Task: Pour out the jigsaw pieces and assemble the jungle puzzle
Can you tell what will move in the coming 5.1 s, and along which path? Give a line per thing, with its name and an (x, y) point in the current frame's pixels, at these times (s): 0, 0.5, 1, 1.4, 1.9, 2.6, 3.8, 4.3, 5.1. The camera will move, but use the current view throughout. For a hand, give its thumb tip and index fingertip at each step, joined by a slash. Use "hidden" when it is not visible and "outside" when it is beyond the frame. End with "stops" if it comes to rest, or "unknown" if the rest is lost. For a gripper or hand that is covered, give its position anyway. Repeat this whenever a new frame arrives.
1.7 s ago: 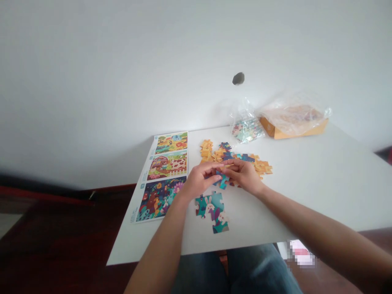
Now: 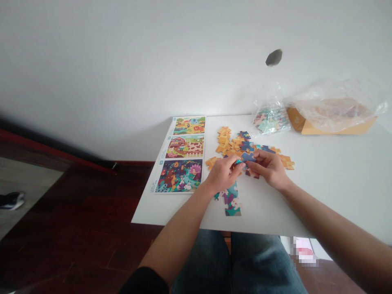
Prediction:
blue flower puzzle piece: (241, 163) (243, 164) (224, 152) (214, 151) (215, 152) hidden hidden hidden hidden
dark blue puzzle piece: (266, 149) (266, 149) (266, 151) (266, 152) (264, 147) (239, 160) (220, 153) hidden hidden
teal patterned puzzle piece: hidden hidden hidden hidden hidden (264, 148) (262, 149) (243, 160) (240, 154)
left hand: (243, 165)/(241, 166) (237, 157)/(232, 169) (219, 148)/(218, 159) (214, 150)/(212, 151) (218, 152)/(217, 144) (235, 156)/(233, 163) (217, 149)/(215, 145) (238, 158)/(238, 161) (235, 155)/(232, 166)
right hand: (247, 163)/(250, 163) (250, 163)/(246, 178) (267, 146)/(265, 155) (262, 157)/(263, 142) (266, 144)/(265, 150) (245, 157)/(248, 168) (257, 155)/(259, 137) (237, 171)/(237, 147) (251, 153)/(248, 147)

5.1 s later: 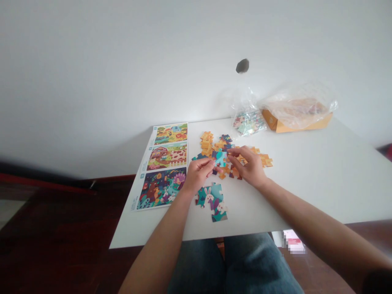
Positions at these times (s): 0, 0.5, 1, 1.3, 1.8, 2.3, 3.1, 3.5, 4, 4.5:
teal patterned puzzle piece: (220, 158) (207, 154) hidden hidden hidden hidden hidden hidden hidden hidden
blue puzzle piece: hidden (227, 150) (219, 155) (209, 157) (206, 157) (209, 158) hidden hidden hidden hidden
navy patterned puzzle piece: (225, 139) (225, 139) (225, 139) (225, 139) (225, 138) (231, 147) (229, 152) (227, 153) (242, 150) (223, 166)
left hand: (215, 160)/(215, 171) (202, 155)/(202, 163) (208, 157)/(207, 156) (206, 157)/(205, 160) (200, 155)/(201, 157) (203, 155)/(204, 158) (213, 160)/(212, 158) (212, 159)/(212, 158) (207, 155)/(207, 156) (221, 164)/(219, 166)
right hand: (231, 156)/(228, 151) (230, 156)/(231, 142) (225, 163)/(224, 148) (223, 166)/(224, 155) (227, 143)/(221, 131) (231, 156)/(230, 141) (228, 160)/(227, 146) (233, 149)/(229, 152) (243, 141)/(237, 142) (227, 159)/(223, 152)

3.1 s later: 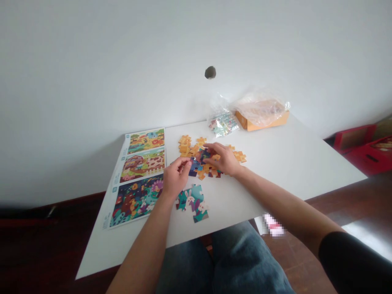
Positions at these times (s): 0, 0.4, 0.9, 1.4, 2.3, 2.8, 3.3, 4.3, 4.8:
navy patterned puzzle piece: (205, 154) (202, 154) (216, 150) (200, 168) (187, 162) (187, 162) (187, 162) hidden hidden
purple puzzle piece: hidden hidden hidden hidden hidden hidden (239, 147) (234, 148) (210, 155)
blue and green puzzle piece: hidden hidden hidden hidden hidden (229, 143) (230, 150) (227, 153) (209, 149)
left hand: (190, 163)/(190, 161) (189, 162)/(190, 161) (184, 159)/(185, 159) (197, 166)/(197, 168) (182, 158)/(181, 160) (184, 158)/(181, 159) (183, 157)/(181, 158) (186, 160)/(185, 159) (205, 167)/(202, 159)
right hand: (204, 161)/(203, 148) (207, 151)/(206, 153) (216, 142)/(212, 143) (204, 160)/(200, 154) (222, 146)/(221, 140) (232, 142)/(230, 139) (239, 159)/(232, 141) (227, 154)/(228, 148) (212, 153)/(215, 148)

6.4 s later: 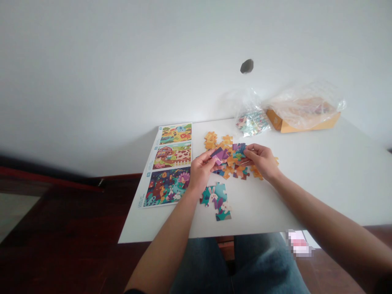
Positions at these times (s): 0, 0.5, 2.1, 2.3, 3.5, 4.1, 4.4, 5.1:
purple puzzle piece: (219, 156) (223, 158) (207, 159) (220, 162) (211, 158) hidden hidden hidden
blue and green puzzle piece: (239, 150) (238, 152) (254, 142) (232, 159) (216, 160) (233, 165) (236, 164) hidden
orange and purple puzzle piece: (241, 172) (241, 172) (241, 172) (241, 172) (241, 173) (242, 183) (246, 189) (246, 189)
left hand: (219, 158)/(217, 149) (222, 161)/(221, 152) (205, 152)/(202, 147) (218, 157)/(217, 151) (212, 156)/(210, 149) (232, 172)/(233, 159) (231, 170)/(232, 157) (208, 157)/(201, 148)
right hand: (241, 151)/(245, 153) (239, 152)/(241, 152) (258, 139)/(257, 138) (236, 157)/(233, 152) (245, 177)/(243, 168) (238, 167)/(242, 166) (242, 162)/(242, 162) (231, 172)/(227, 159)

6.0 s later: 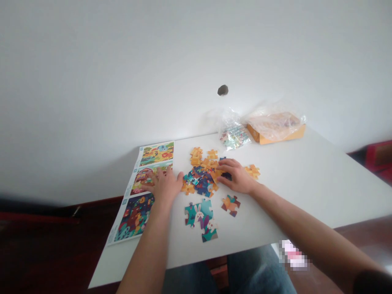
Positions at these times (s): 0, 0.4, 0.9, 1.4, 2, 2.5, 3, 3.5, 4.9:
turquoise puzzle piece: hidden hidden hidden hidden (190, 173) (191, 175) (183, 169) (189, 170) (187, 164)
navy piece with green detail: hidden hidden hidden hidden hidden hidden hidden (203, 171) (212, 163)
left hand: (182, 171)/(172, 165) (201, 173)/(201, 163) unknown
right hand: (220, 177)/(216, 168) (229, 158)/(230, 148) (228, 160)/(228, 151) (227, 161)/(227, 151) (221, 175)/(216, 165) (216, 184)/(211, 174) (218, 178)/(214, 169) (203, 174)/(201, 172) (214, 164)/(212, 161)

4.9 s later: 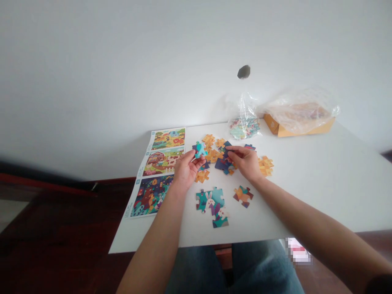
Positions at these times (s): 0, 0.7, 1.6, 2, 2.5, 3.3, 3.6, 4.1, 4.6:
turquoise puzzle piece: (200, 150) (198, 152) (209, 159) (210, 159) (211, 160) (208, 159) (183, 155) (209, 162) (177, 156)
navy piece with green detail: (226, 151) (226, 151) (225, 155) (225, 155) (225, 156) (224, 157) (230, 153) (216, 160) (183, 152)
left hand: (196, 150)/(196, 152) (202, 154)/(198, 154) (219, 160)/(214, 162) (219, 160)/(214, 162) (220, 161)/(216, 161) (209, 165)/(210, 159) (189, 155)/(188, 154) (214, 161)/(211, 163) (183, 152)/(179, 155)
right hand: (228, 153)/(226, 149) (230, 154)/(226, 149) (223, 162)/(224, 148) (223, 162)/(224, 150) (223, 162)/(225, 150) (227, 156)/(227, 149) (233, 152)/(231, 143) (219, 163)/(217, 153) (208, 177)/(204, 169)

